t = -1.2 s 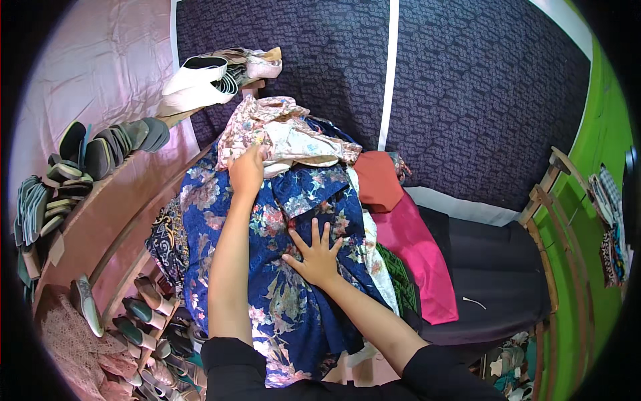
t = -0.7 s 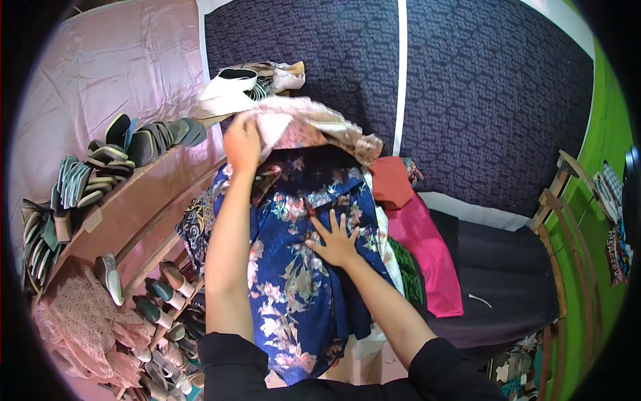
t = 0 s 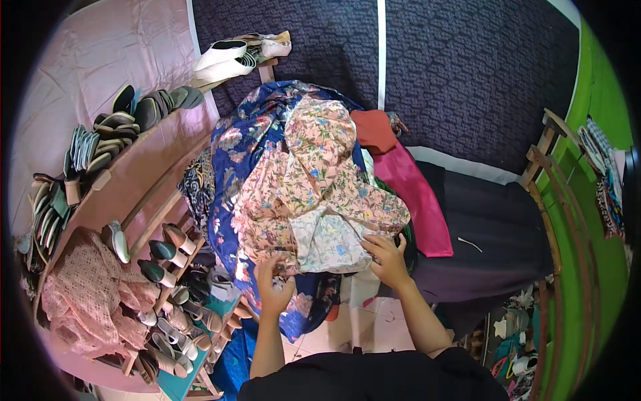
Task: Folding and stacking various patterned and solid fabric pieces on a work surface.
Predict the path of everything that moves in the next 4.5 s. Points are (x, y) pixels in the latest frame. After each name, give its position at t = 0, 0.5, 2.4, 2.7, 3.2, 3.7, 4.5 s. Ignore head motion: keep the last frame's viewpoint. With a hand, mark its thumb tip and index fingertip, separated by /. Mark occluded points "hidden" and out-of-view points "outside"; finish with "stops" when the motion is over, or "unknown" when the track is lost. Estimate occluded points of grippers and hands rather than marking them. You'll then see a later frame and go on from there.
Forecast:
peach floral fabric: (316, 195) (382, 263) (477, 370) (484, 349) (515, 337) (518, 333) (468, 320)
left hand: (294, 278)/(281, 258) (375, 301)/(373, 295) (472, 325)/(482, 316) (510, 290)/(518, 282) (510, 231)/(512, 222) (512, 233)/(517, 217) (501, 224)/(505, 223)
right hand: (369, 259)/(363, 245) (444, 323)/(438, 315) (551, 347)/(550, 346) (540, 337)/(541, 331) (597, 297)/(606, 282) (590, 306)/(596, 294) (459, 334)/(502, 298)

